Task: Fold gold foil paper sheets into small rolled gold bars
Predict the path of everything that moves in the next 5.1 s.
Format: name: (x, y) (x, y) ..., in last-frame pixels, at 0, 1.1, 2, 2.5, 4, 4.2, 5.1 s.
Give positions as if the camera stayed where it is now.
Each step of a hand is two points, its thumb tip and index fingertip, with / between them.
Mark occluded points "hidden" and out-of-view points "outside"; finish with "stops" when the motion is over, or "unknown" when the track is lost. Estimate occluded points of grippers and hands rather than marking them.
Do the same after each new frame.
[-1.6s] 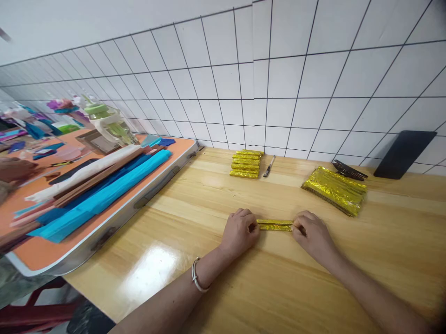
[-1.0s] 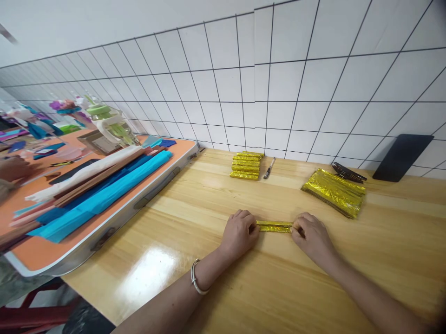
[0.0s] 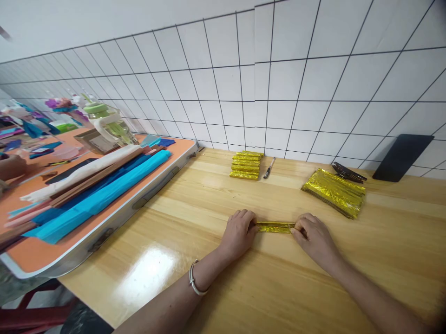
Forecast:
folded gold foil sheet: (274, 227) (275, 227) (279, 229) (277, 228) (276, 227) (280, 227) (284, 227)
left hand: (256, 227)/(255, 225) (256, 224)/(257, 229) (261, 233)/(275, 225) (266, 239)/(276, 230) (269, 264)/(272, 232) (281, 269)/(277, 226) (284, 271)/(281, 227)
right hand: (296, 230)/(301, 235) (297, 229)/(292, 229) (296, 229)/(293, 232) (294, 234)/(284, 226) (297, 240)/(282, 226) (295, 241)/(282, 226) (296, 249)/(289, 230)

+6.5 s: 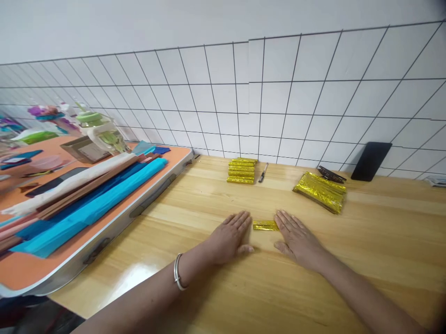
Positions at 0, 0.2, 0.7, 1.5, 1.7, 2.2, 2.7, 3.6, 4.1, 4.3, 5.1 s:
folded gold foil sheet: (266, 225) (265, 218) (271, 218) (267, 216) (266, 214) (266, 214) (267, 214) (266, 217) (269, 217) (268, 218) (277, 218)
left hand: (253, 250)/(254, 218) (260, 240)/(260, 208) (277, 242)/(275, 212) (259, 220)/(261, 218) (259, 220)/(259, 220) (259, 217)/(258, 219) (256, 215)/(258, 216) (250, 229)/(257, 220) (259, 218)/(250, 218) (257, 219)/(253, 212) (262, 216)/(262, 215)
right hand: (278, 243)/(276, 217) (275, 235)/(273, 211) (276, 231)/(273, 209) (279, 226)/(274, 214) (274, 221)/(273, 214) (282, 218)/(273, 214) (287, 220)/(274, 214) (285, 228)/(279, 217) (283, 221)/(279, 217) (282, 221)/(279, 216) (289, 216)/(287, 220)

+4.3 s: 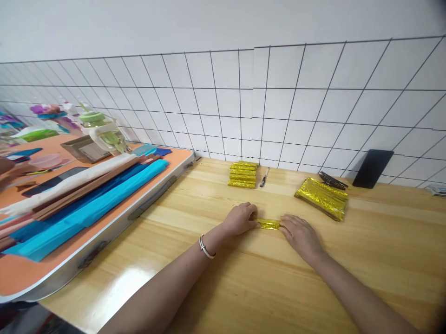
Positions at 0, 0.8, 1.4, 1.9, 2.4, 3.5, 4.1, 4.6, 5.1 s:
folded gold foil sheet: (269, 225) (278, 224) (285, 229) (286, 222) (286, 217) (285, 225) (288, 228) (288, 221) (290, 221)
left hand: (258, 225)/(254, 218) (263, 223)/(263, 221) (285, 224)/(278, 231) (279, 218)/(269, 224) (274, 212)/(270, 219) (280, 229)/(277, 236) (280, 231)/(278, 237) (286, 227)/(281, 231) (288, 228)/(283, 232)
right hand: (284, 228)/(280, 223) (290, 223)/(288, 227) (295, 224)/(294, 229) (300, 220)/(299, 225) (302, 218)/(299, 222) (290, 226)/(289, 222) (294, 223)/(303, 230) (293, 222)/(296, 227) (296, 225)/(296, 230)

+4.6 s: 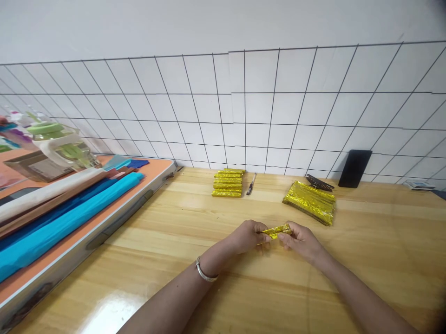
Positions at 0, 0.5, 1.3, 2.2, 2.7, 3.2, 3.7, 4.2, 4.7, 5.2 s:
folded gold foil sheet: (276, 232) (278, 232) (270, 223) stops
left hand: (274, 239)/(270, 244) (276, 241)/(271, 244) (262, 217)/(259, 217) (278, 227)/(289, 228) (264, 215)/(266, 201) (255, 209)/(253, 209) (256, 207)/(253, 207) (255, 206)/(260, 209) (258, 209)/(264, 208) (266, 217)/(274, 220)
right hand: (282, 233)/(285, 237) (284, 236)/(285, 241) (285, 228)/(285, 236) (275, 233)/(274, 243) (275, 236)/(274, 246) (275, 238)/(277, 250) (278, 236)/(281, 246) (276, 236)/(280, 248) stops

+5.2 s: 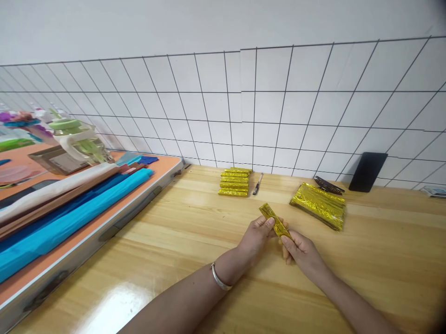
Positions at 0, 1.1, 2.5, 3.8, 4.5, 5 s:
folded gold foil sheet: (276, 224) (271, 217) (284, 227) (280, 227) (281, 227) (279, 220)
left hand: (274, 219)/(282, 222) (278, 221)/(285, 228) (273, 216)/(268, 219) (269, 214)/(270, 222) (267, 214)/(258, 225) (262, 209)/(256, 220)
right hand: (283, 238)/(284, 248) (283, 251)/(289, 264) (296, 232)/(299, 239) (292, 231)/(295, 242) (294, 230)/(301, 243) (314, 217)/(304, 223)

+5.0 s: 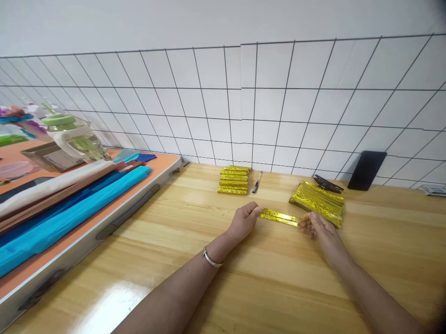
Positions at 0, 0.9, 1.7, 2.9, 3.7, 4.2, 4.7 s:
folded gold foil sheet: (279, 218) (277, 222) (280, 225) (281, 224) (280, 227) (283, 226) (286, 224)
left hand: (262, 207)/(256, 218) (263, 208)/(267, 218) (270, 216)/(269, 216) (273, 217)/(267, 215) (275, 219)/(265, 213) (274, 218)/(265, 214) (272, 219)/(267, 218)
right hand: (314, 215)/(304, 221) (290, 231)/(286, 225) (295, 226)/(290, 227) (293, 232)/(290, 227) (292, 235)/(287, 228) (294, 231)/(290, 225) (297, 227)/(293, 222)

